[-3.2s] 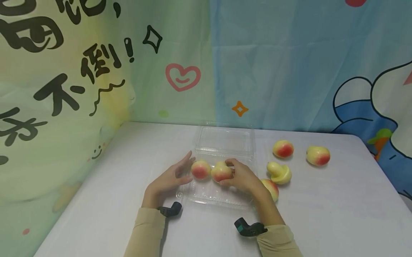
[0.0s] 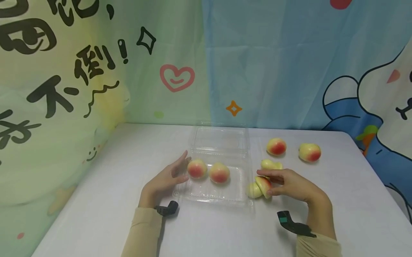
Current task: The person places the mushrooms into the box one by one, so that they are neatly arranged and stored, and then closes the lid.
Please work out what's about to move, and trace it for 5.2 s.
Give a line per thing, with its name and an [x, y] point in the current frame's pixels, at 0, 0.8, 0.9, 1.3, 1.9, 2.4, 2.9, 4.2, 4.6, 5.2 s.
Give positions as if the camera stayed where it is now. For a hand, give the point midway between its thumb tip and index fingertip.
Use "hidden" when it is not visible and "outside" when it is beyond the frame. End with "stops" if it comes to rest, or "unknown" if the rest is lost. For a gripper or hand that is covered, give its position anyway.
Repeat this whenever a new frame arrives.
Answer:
right hand: [265, 181] [264, 183] [264, 183] [266, 183] [265, 183] [264, 181] [268, 182] [257, 186] [260, 185] [263, 185]

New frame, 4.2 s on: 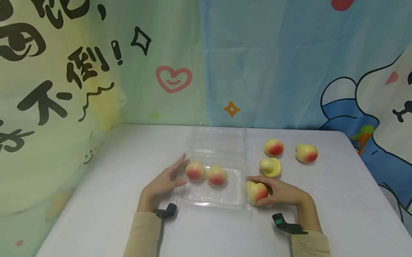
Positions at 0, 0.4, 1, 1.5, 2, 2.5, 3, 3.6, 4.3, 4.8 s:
yellow and red toy mushroom: [257, 192] [259, 192] [261, 192] [262, 190] [262, 187] [263, 182] [259, 175] [250, 166] [241, 165] [237, 168]
right hand: [255, 188] [257, 187] [261, 187] [262, 186] [262, 182] [264, 178] [261, 171] [253, 162] [244, 162] [239, 166]

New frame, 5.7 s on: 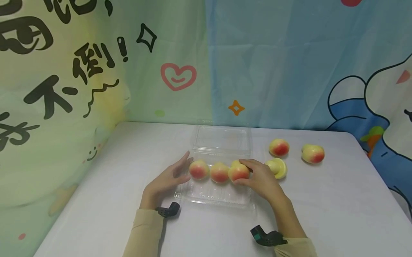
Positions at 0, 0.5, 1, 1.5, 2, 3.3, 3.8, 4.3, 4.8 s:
right hand: [241, 170] [241, 169] [242, 169] [242, 169] [240, 169] [240, 168] [239, 167] [246, 156] [286, 145]

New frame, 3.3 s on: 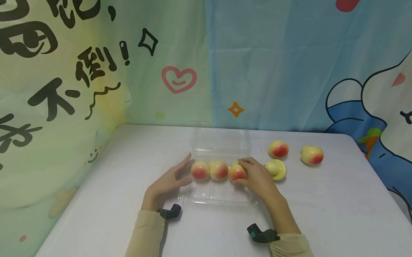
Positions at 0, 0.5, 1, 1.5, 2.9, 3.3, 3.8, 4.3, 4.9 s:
right hand: [240, 170] [239, 168] [246, 157] [285, 146] [282, 161] [279, 163] stops

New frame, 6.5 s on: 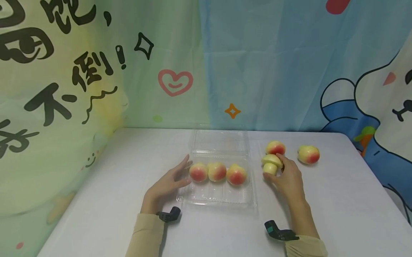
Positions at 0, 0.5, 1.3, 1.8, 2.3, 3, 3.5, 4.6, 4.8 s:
yellow and red toy mushroom: [272, 164] [273, 162] [271, 160] [268, 159] [263, 157] [249, 159] [236, 163] [215, 175] [213, 178]
right hand: [275, 163] [277, 162] [275, 158] [272, 158] [265, 157] [252, 159] [240, 163] [220, 176] [219, 178]

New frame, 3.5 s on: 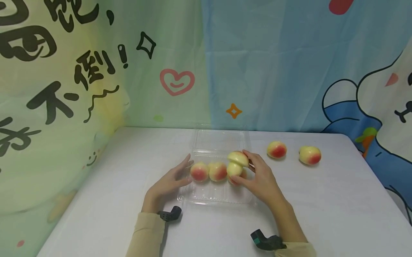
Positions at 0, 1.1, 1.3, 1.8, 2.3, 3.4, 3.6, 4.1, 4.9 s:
yellow and red toy mushroom: [237, 163] [216, 175] [214, 178] [210, 182] [207, 184] [205, 188] stops
right hand: [241, 163] [221, 176] [220, 178] [217, 181] [213, 184] [212, 186] [212, 187] [211, 186] [213, 193]

